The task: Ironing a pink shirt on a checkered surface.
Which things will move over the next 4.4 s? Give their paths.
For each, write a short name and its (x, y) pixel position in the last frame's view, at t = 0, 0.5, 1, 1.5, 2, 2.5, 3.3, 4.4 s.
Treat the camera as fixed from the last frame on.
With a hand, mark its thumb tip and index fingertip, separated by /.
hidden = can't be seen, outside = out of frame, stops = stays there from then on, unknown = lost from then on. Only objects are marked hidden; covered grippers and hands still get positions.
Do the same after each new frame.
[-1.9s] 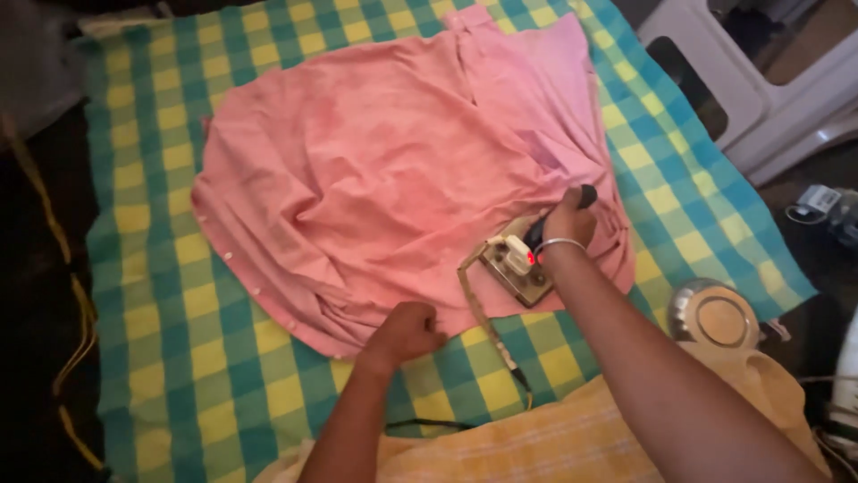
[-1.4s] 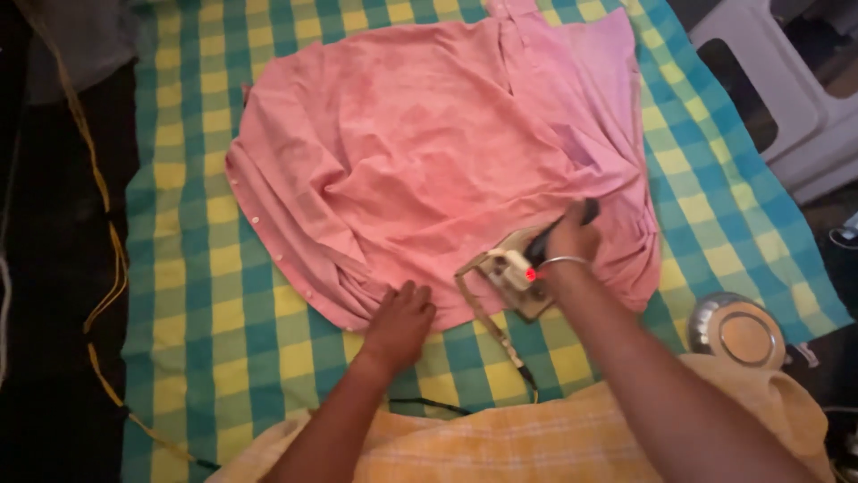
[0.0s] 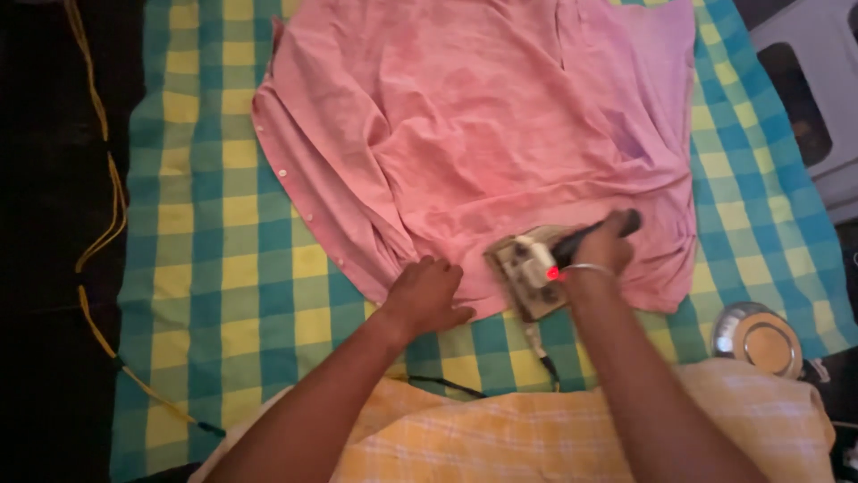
metal clothes iron with black handle: (550, 264) (534, 259) (584, 268) (476, 276) (485, 277) (435, 278) (433, 269) (514, 263)
left hand: (470, 309)/(451, 285) (448, 340)/(457, 310) (419, 309)/(423, 295) (406, 310)/(403, 293) (386, 284)/(388, 268) (379, 298)/(372, 259) (385, 297)/(366, 245) (420, 332)/(423, 326)
right hand: (623, 208)/(593, 227) (598, 201)/(574, 220) (582, 262)/(582, 263) (458, 273)/(475, 263) (471, 274)/(492, 266) (428, 266)/(436, 254) (427, 265)/(434, 250) (523, 299)/(523, 280)

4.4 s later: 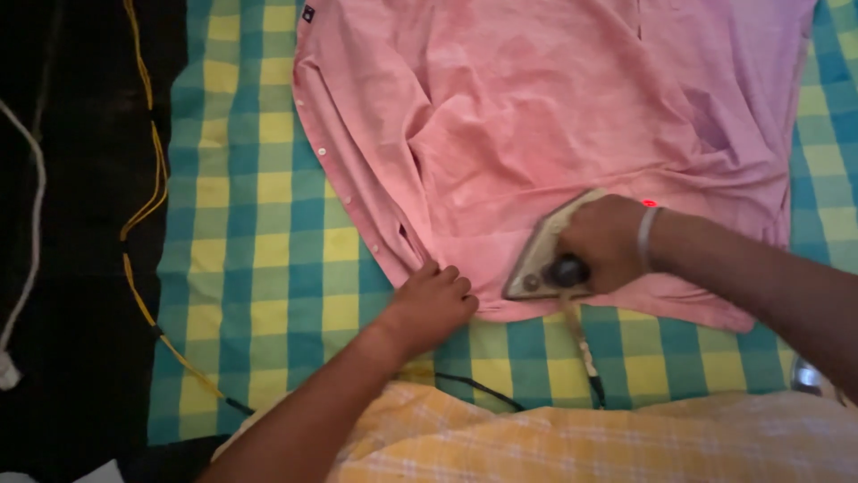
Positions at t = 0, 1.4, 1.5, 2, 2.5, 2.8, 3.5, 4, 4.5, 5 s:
metal clothes iron with black handle: (570, 252) (530, 266) (514, 266) (484, 265) (501, 272) (484, 270) (481, 248) (657, 247) (547, 243) (674, 205)
left hand: (457, 313)/(461, 307) (428, 253)/(437, 238) (426, 265)/(430, 252) (409, 307)/(414, 290) (408, 302)/(410, 292) (402, 305)/(405, 295) (417, 290)/(411, 277) (469, 284)/(475, 260) (458, 287)/(457, 234) (462, 280)/(454, 226)
right hand: (575, 293)/(578, 271) (529, 285)/(528, 269) (510, 280)/(515, 268) (482, 261)/(488, 254) (499, 293)/(503, 278) (475, 280)/(484, 265) (476, 249)/(481, 236) (654, 253)/(670, 243) (531, 261)/(535, 246) (647, 225)/(658, 210)

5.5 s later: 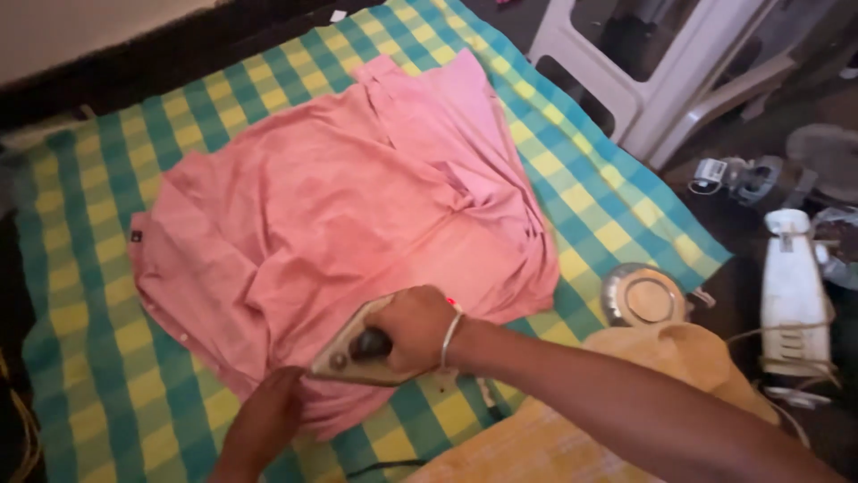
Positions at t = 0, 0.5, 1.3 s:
metal clothes iron with black handle: (378, 343) (608, 270) (648, 303)
left hand: (293, 402)/(299, 374) (353, 397)/(344, 370) (329, 364)/(325, 352)
right hand: (368, 370)/(370, 343) (598, 240)/(611, 247) (572, 280)/(563, 263)

